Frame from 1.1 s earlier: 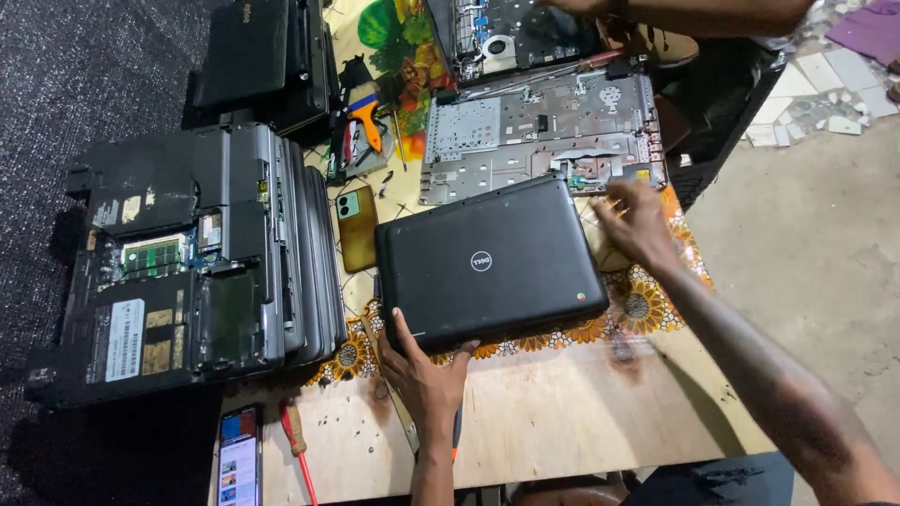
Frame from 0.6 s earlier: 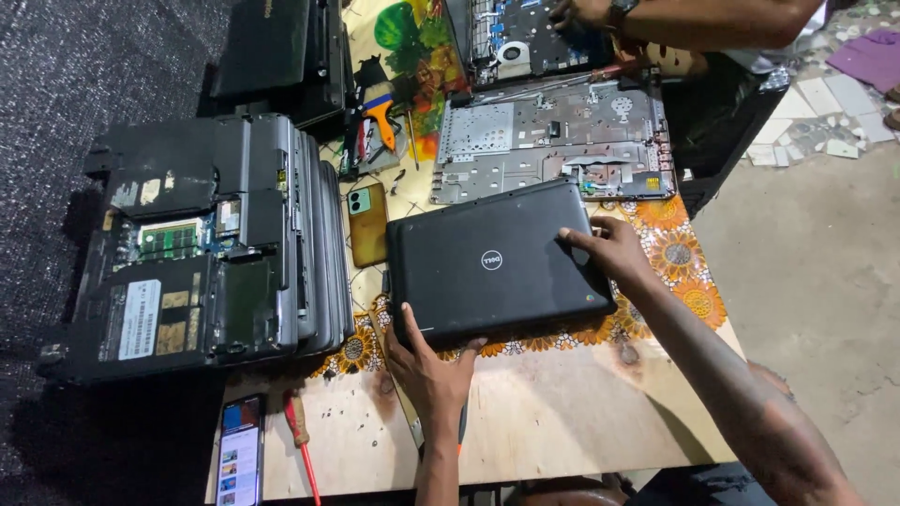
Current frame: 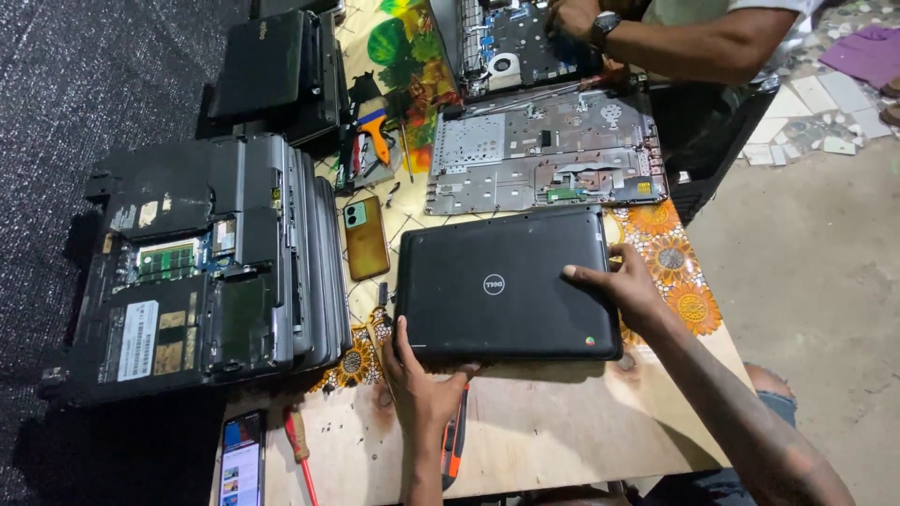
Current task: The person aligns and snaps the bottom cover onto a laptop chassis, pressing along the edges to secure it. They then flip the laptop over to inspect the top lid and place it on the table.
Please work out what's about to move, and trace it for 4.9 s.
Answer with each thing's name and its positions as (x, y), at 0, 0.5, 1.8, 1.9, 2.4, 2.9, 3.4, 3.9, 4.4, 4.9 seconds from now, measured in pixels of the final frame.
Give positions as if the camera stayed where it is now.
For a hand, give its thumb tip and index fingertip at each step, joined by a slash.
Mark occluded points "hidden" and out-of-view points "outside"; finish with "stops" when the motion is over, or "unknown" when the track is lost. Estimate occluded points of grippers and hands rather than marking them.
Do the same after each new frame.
black Dell laptop: (503, 285) (511, 288) (499, 254) (497, 243) (492, 223) (491, 222) (490, 227) (490, 225) stops
silver metal laptop keyboard panel: (546, 150) (546, 150) (545, 128) (547, 129) (547, 132) (537, 140) stops
left hand: (475, 364)/(399, 320) (419, 227)/(420, 225) (410, 166)/(410, 176) (410, 166)/(411, 175) (411, 176)/(413, 179) (464, 253)/(399, 208) (465, 295)/(415, 226) (467, 292)/(414, 229) (475, 287)/(411, 237) (472, 287)/(406, 240)
right hand: (568, 267)/(604, 252) (570, 283)/(615, 245) (561, 233)/(590, 199) (557, 223)/(589, 194) (542, 195)/(565, 191) (555, 201)/(573, 202) (549, 201)/(560, 210) (552, 196)/(558, 207) (554, 190)/(565, 201) (542, 213)/(568, 196)

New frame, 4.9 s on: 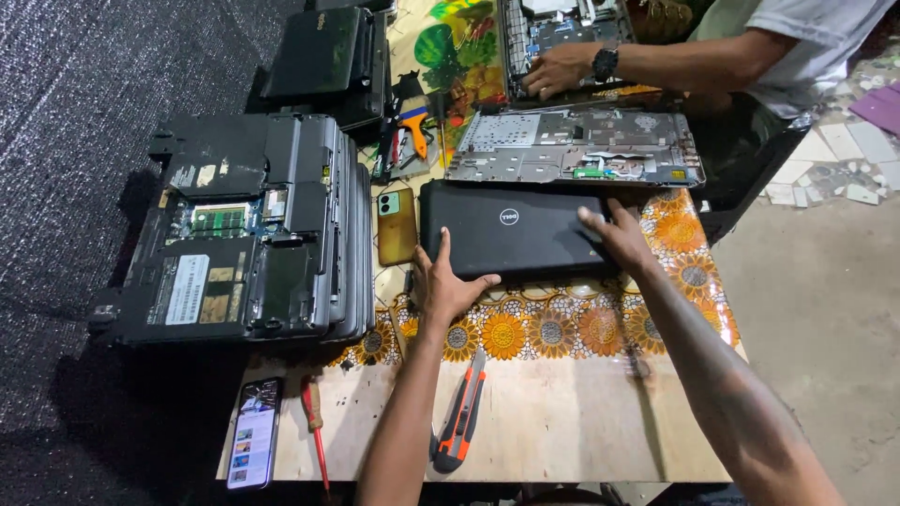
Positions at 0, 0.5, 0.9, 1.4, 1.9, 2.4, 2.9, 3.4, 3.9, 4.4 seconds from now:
black Dell laptop: (516, 224) (517, 223) (519, 222) (517, 223) (521, 221) (534, 250) (571, 303) (631, 407) (620, 399) (621, 404)
left hand: (502, 278)/(441, 228) (503, 275)/(444, 230) (507, 276)/(447, 231) (469, 250)/(423, 236) (464, 247)/(427, 253) (467, 276)/(436, 286) (508, 335)/(461, 339) (552, 438)/(489, 421) (544, 429)/(483, 419) (539, 433)/(480, 420)
right hand: (575, 217)/(599, 205) (580, 281)/(605, 213) (585, 274)/(609, 214) (590, 219)/(615, 218) (580, 218)/(612, 235) (590, 251)/(616, 269) (652, 312)/(674, 332) (735, 432)/(741, 410) (718, 425)/(735, 406) (757, 457)/(714, 422)

